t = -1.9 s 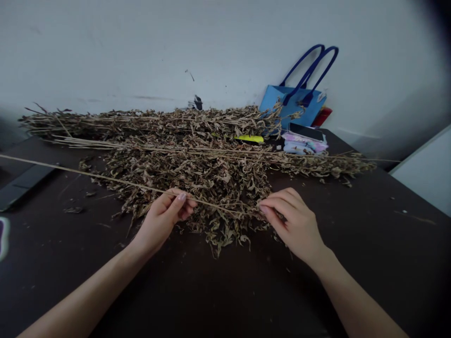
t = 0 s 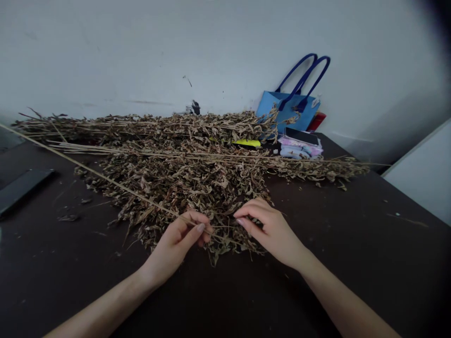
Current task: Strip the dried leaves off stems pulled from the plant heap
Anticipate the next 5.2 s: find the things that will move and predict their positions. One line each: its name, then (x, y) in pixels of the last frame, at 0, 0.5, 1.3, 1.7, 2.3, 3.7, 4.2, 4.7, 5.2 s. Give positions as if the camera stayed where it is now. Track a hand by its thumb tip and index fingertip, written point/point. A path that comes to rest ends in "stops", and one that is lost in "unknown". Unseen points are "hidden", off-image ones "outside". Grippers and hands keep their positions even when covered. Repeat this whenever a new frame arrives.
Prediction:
long dried plant stem: (134, 193) (136, 195) (143, 194) (141, 193) (142, 193) (143, 185) (143, 182) (141, 183) (142, 186)
left hand: (206, 224)/(209, 223) (206, 227)/(211, 225) (209, 229)/(213, 226) (210, 232)/(216, 230) (209, 231)/(216, 232) (206, 227)/(210, 224) (196, 217)/(202, 215) (196, 217)/(201, 217) (196, 214)/(199, 213)
right hand: (242, 219)/(236, 221) (224, 228)/(220, 234) (228, 234)/(218, 239) (224, 231)/(220, 236) (224, 230)/(220, 233) (240, 209)/(234, 212) (241, 214)/(237, 219) (239, 217)/(233, 222) (233, 222)/(228, 220)

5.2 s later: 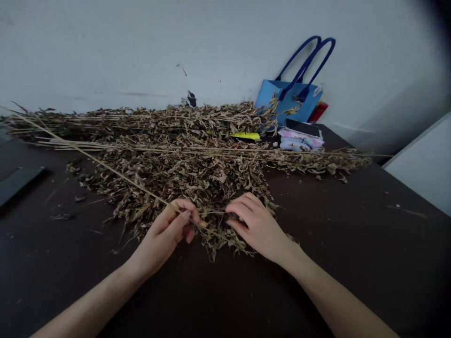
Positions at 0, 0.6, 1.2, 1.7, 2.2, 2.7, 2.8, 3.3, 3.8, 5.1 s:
long dried plant stem: (134, 183) (129, 176) (133, 175) (130, 169) (150, 177) (152, 188) (151, 189) (148, 190) stops
left hand: (192, 211)/(195, 210) (192, 213)/(197, 212) (188, 209)/(191, 204) (185, 209)/(192, 201) (185, 206)/(191, 195) (202, 224)/(202, 211) (203, 227)/(204, 220) (198, 218)/(197, 218) (198, 217)/(197, 219) (201, 219)/(200, 224)
right hand: (231, 218)/(226, 216) (234, 211)/(233, 219) (241, 206)/(232, 208) (233, 217)/(226, 221) (229, 231)/(232, 235) (226, 231)/(228, 237) (225, 232)/(226, 239) (234, 214)/(227, 220) (226, 227)/(227, 230) (235, 210)/(226, 209)

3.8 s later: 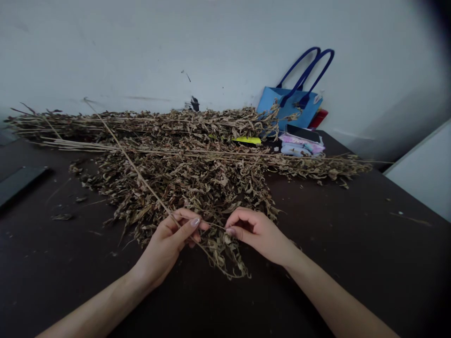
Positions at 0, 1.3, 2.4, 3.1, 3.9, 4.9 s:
long dried plant stem: (151, 190) (151, 190) (149, 190) (151, 192) (143, 183) (159, 195)
left hand: (200, 220)/(199, 222) (203, 222)/(202, 227) (201, 222)/(200, 226) (201, 220)/(199, 222) (207, 228)/(207, 230) (206, 228)/(205, 233)
right hand: (228, 230)/(229, 234) (237, 214)/(228, 213) (233, 234)/(227, 227) (240, 225)/(231, 227) (239, 223)/(235, 228) (240, 216)/(231, 216)

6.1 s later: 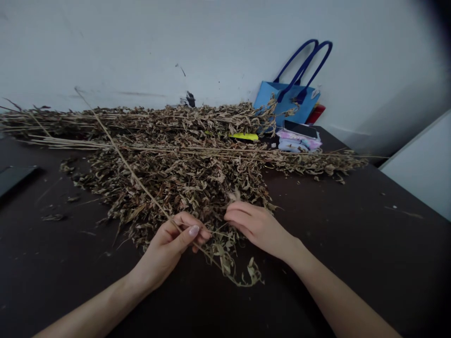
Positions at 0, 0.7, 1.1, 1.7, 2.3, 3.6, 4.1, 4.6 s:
long dried plant stem: (149, 193) (155, 191) (159, 187) (162, 187) (166, 191) (165, 195) (162, 198) (156, 192)
left hand: (200, 227)/(200, 232) (203, 230)/(203, 225) (202, 225)/(202, 224) (202, 227)/(202, 227) (202, 229)/(204, 233) (193, 220)/(201, 238) (188, 221)/(199, 240) (186, 216)/(194, 233)
right hand: (232, 220)/(225, 223) (236, 215)/(227, 214) (227, 240)/(223, 237) (221, 245)/(219, 243) (220, 243)/(216, 243) (241, 210)/(230, 206) (239, 211)/(230, 214) (246, 209)/(229, 208)

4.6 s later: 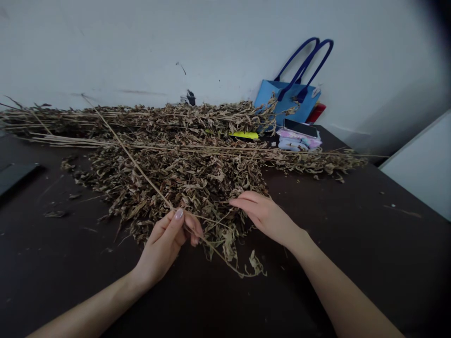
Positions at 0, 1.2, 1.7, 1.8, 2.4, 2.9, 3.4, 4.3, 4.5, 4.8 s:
right hand: (246, 207)/(229, 205) (237, 220)/(224, 213) (235, 221)/(222, 219) (234, 219)/(223, 219) (233, 218)/(231, 223) (238, 209)/(228, 222) (240, 205)/(235, 202) (236, 229)/(232, 234) (239, 226)/(227, 233) (239, 225)/(228, 233)

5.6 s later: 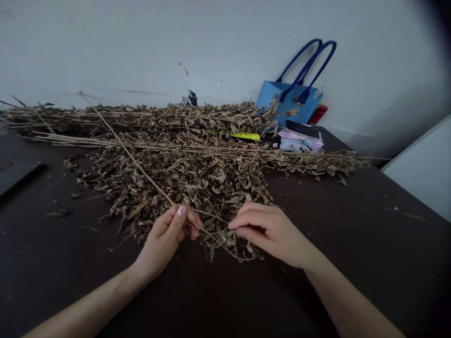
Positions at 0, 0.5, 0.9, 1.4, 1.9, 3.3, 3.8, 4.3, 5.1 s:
left hand: (188, 209)/(197, 222) (188, 208)/(196, 221) (187, 207)/(196, 220) (200, 221)/(203, 221) (197, 220)/(203, 226) (199, 216)/(203, 223) (198, 216)/(202, 223) (197, 216)/(200, 222) (195, 215)/(198, 221)
right hand: (239, 230)/(229, 232) (232, 262)/(227, 252) (227, 251)/(231, 251) (225, 246)/(227, 250) (230, 225)/(240, 237) (227, 243)/(224, 237) (220, 245)/(219, 249) (236, 232)/(221, 231) (231, 243)/(224, 250)

